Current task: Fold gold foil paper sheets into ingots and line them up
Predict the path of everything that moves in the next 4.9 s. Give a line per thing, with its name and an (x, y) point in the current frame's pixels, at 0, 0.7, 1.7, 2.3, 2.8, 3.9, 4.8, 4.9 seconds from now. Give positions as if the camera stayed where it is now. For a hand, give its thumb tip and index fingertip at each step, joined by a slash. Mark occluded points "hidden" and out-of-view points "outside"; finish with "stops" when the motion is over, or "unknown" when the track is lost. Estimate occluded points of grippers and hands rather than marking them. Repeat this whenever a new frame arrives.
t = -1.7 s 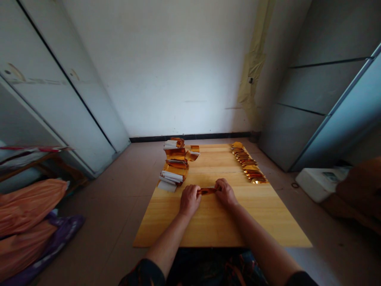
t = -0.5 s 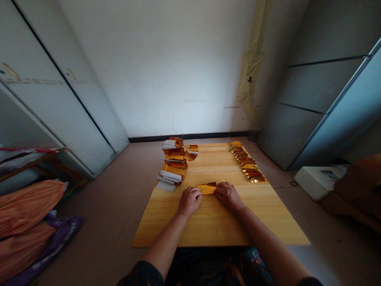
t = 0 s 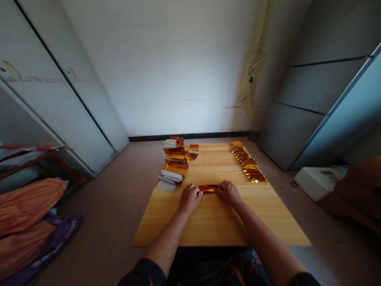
left hand: (201, 191)/(200, 194) (201, 190)/(199, 191) (201, 199)/(204, 200) (201, 199)/(204, 200) (201, 199)/(204, 200) (201, 199)/(204, 198) (205, 196)/(205, 198) (204, 196)/(204, 198)
right hand: (217, 188)/(218, 191) (218, 188)/(218, 189) (209, 191)/(213, 189) (221, 191)/(219, 189) (213, 187)/(217, 184) (219, 189)/(218, 179) (215, 196)/(215, 198) (217, 194)/(216, 197)

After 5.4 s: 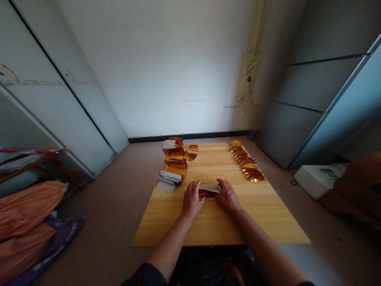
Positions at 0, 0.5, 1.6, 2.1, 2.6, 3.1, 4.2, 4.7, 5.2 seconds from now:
gold foil paper sheet: (209, 191) (208, 191) (211, 196) (211, 196) (211, 197) (212, 197) (209, 197) (211, 200) (211, 200)
left hand: (202, 196)/(202, 181) (201, 197)/(203, 189) (206, 197)/(206, 200) (207, 202)/(209, 200) (207, 203)/(210, 198) (207, 202)/(210, 199) (204, 202)/(209, 195) (204, 202)/(207, 201) (210, 210)/(209, 204)
right hand: (218, 194)/(216, 180) (220, 195)/(214, 193) (216, 203)/(215, 200) (216, 192)/(213, 185) (214, 190)/(211, 179) (213, 191)/(209, 183) (210, 198)/(208, 197) (218, 209)/(214, 206) (215, 206)/(213, 205)

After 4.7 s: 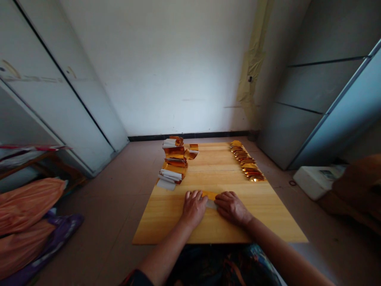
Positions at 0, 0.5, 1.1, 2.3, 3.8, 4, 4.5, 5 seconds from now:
gold foil paper sheet: (211, 199) (211, 199) (210, 197) (209, 196) (211, 192) stops
left hand: (204, 201)/(207, 200) (210, 209)/(208, 203) (208, 204)/(209, 206) (207, 210)/(211, 207) (207, 205)/(209, 202) (208, 205)/(208, 202) (208, 201)/(207, 204) (205, 209)/(210, 201)
right hand: (218, 208)/(214, 205) (214, 205)/(213, 204) (216, 202)/(215, 204) (217, 198)/(216, 201) (213, 206)/(211, 206) (212, 205)/(211, 205) (211, 203)/(212, 203) (211, 196)/(212, 198)

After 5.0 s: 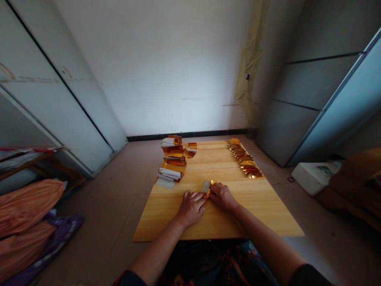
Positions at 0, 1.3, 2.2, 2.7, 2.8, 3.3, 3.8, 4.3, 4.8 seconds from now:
left hand: (204, 207)/(210, 199) (208, 215)/(209, 200) (205, 198)/(205, 198) (201, 195)/(203, 198) (201, 195)/(203, 198) (203, 197)/(203, 199) (203, 201)/(206, 199) stops
right hand: (210, 194)/(211, 195) (213, 192)/(211, 194) (212, 196)/(212, 198) (210, 202)/(210, 203) (210, 201)/(210, 204) (211, 197)/(211, 199) (215, 195)/(214, 198) (218, 196)/(214, 198) (214, 196)/(214, 199)

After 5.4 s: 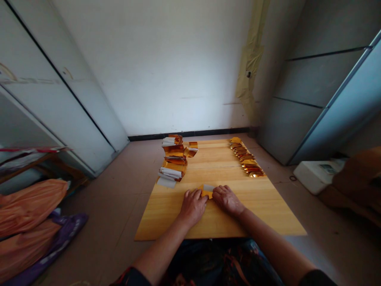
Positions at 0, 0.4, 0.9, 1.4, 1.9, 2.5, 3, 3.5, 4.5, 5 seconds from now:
left hand: (204, 202)/(208, 197) (204, 202)/(207, 197) (205, 202)/(208, 197) (205, 197)/(205, 196) (205, 197)/(208, 197) (207, 200)/(209, 195) (206, 200)/(208, 195) (207, 200)/(210, 195) (203, 194)/(205, 193) (199, 196)/(202, 196)
right hand: (213, 197)/(214, 200) (209, 198)/(211, 201) (219, 201)/(216, 200) (215, 198)/(213, 198) (214, 198)/(213, 197) (214, 193)/(213, 194) (214, 190)/(215, 190) (214, 190)/(215, 190) (210, 201)/(208, 201) (209, 200)/(208, 200)

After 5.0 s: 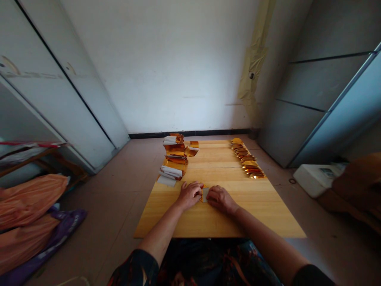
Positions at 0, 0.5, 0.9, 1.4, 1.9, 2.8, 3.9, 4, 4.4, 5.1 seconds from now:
gold foil paper sheet: (205, 194) (203, 193) (204, 193) (203, 193) (203, 193) (205, 192) (202, 190) (202, 190) (208, 189) (208, 187)
left hand: (199, 196)/(202, 196) (200, 197)/(204, 190) (203, 199)/(202, 197) (203, 200)/(202, 196) (203, 200)/(203, 196) (204, 198)/(202, 196) (196, 195)/(202, 188) (195, 194)/(202, 189) (203, 195)/(207, 190) (202, 187)/(205, 184)
right hand: (208, 200)/(207, 200) (207, 196)/(205, 198) (207, 197)/(206, 200) (206, 195)/(207, 195) (205, 195)/(205, 194) (210, 193)/(209, 188) (203, 201)/(203, 202) (204, 200)/(205, 202) (212, 192)/(215, 195) (213, 190)/(212, 191)

